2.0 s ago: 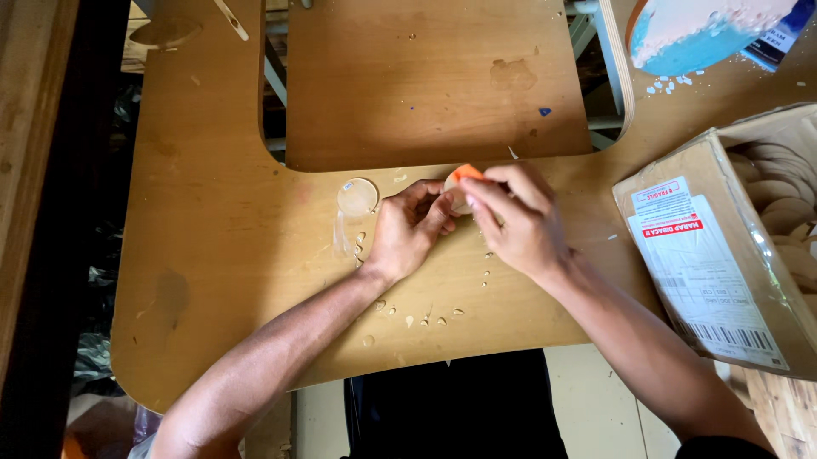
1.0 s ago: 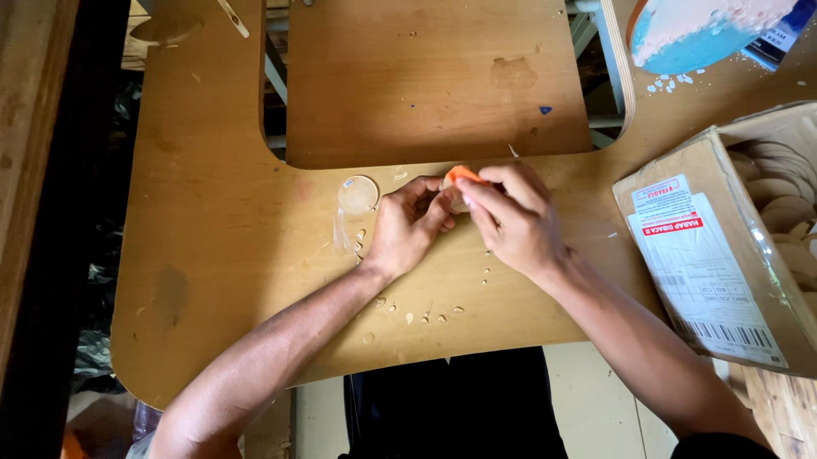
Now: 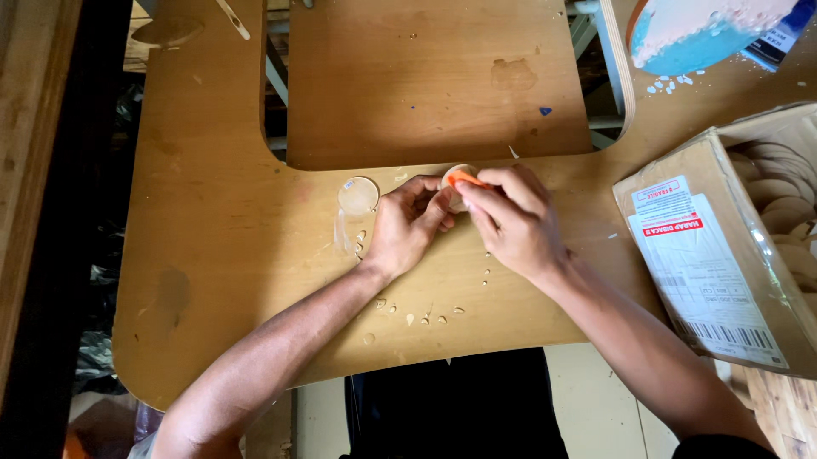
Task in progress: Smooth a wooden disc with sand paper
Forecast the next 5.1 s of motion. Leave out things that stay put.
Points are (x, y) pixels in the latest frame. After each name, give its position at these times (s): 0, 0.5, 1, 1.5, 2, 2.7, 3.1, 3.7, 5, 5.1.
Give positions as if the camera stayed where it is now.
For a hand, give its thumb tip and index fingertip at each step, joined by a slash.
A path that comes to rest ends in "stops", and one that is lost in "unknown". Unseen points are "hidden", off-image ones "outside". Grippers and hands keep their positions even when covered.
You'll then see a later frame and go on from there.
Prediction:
folded orange sandpaper: (463, 179) (473, 173) (471, 170) (467, 177) (479, 166) (465, 179) (464, 178) (465, 177) (473, 171) (468, 179)

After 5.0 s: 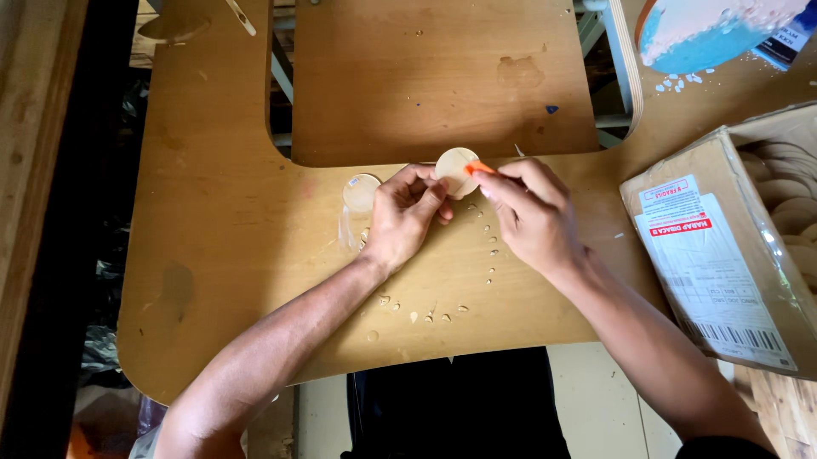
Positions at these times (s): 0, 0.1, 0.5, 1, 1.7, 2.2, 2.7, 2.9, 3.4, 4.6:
folded orange sandpaper: (479, 168) (474, 177) (475, 175) (479, 168) (479, 166) (492, 171) (500, 168) (499, 171) (493, 176) (478, 174)
right hand: (485, 187)/(472, 179) (482, 190)/(469, 183) (474, 194)/(465, 182) (482, 188)/(468, 176) (481, 188)/(469, 176) (483, 179)/(478, 163) (486, 180)/(491, 160) (483, 183)/(490, 163) (477, 186)/(482, 165) (478, 191)/(467, 180)

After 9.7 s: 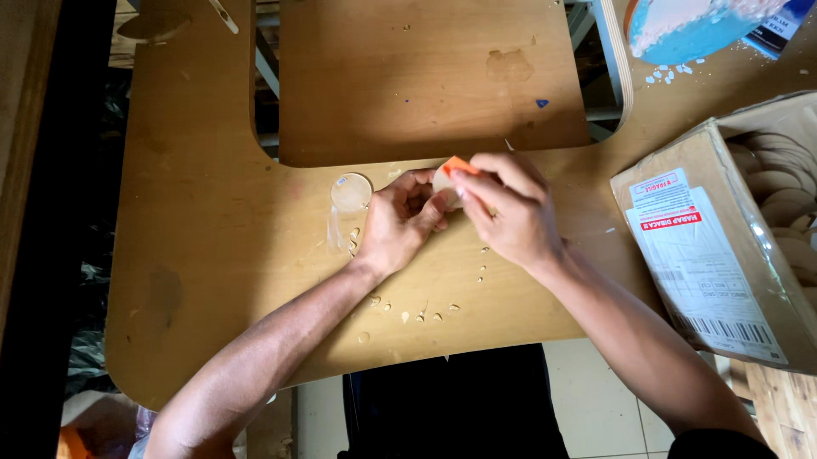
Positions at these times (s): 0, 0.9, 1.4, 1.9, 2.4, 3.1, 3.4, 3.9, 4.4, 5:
round wooden disc: (448, 186) (451, 183) (447, 181) (448, 179) (446, 181) (441, 172) stops
folded orange sandpaper: (460, 168) (467, 162) (459, 173) (462, 168) (463, 175) (465, 186) (466, 183) (458, 190) (468, 175) (470, 174)
left hand: (444, 198)/(446, 179) (440, 197)/(442, 181) (439, 196)/(441, 181) (440, 196)/(440, 178) (439, 194)/(439, 178) (432, 187)/(431, 175) stops
right hand: (463, 185)/(453, 177) (473, 179)/(461, 171) (467, 185)/(456, 177) (471, 181)/(460, 173) (468, 185)/(457, 177) (466, 198)/(454, 188) (467, 196)/(456, 187) (460, 202)/(451, 194) (462, 193)/(455, 182) (465, 189)/(458, 178)

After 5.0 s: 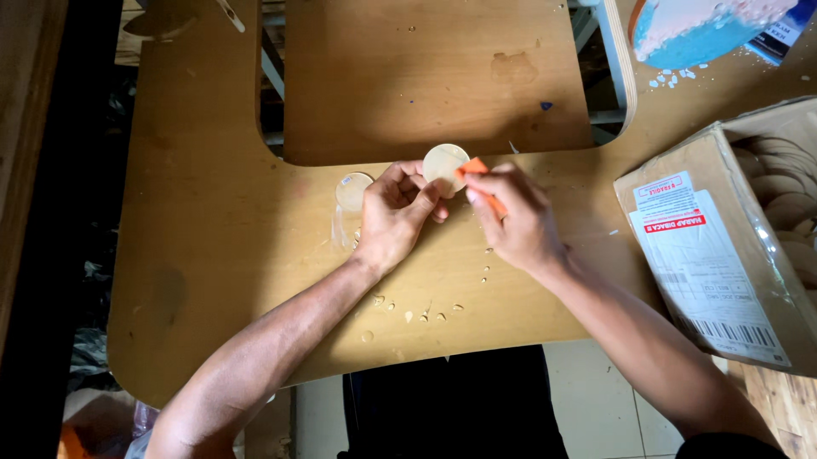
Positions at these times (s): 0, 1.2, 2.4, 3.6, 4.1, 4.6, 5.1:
round wooden disc: (446, 168) (449, 176) (441, 188) (441, 182) (443, 178) stops
folded orange sandpaper: (475, 173) (471, 180) (471, 177) (464, 194) (470, 185) (469, 179) (464, 178)
right hand: (470, 188)/(464, 177) (469, 192)/(463, 180) (473, 196)/(461, 189) (470, 208)/(459, 201) (475, 201)/(464, 192) (471, 199)/(463, 188) (467, 197)/(463, 188)

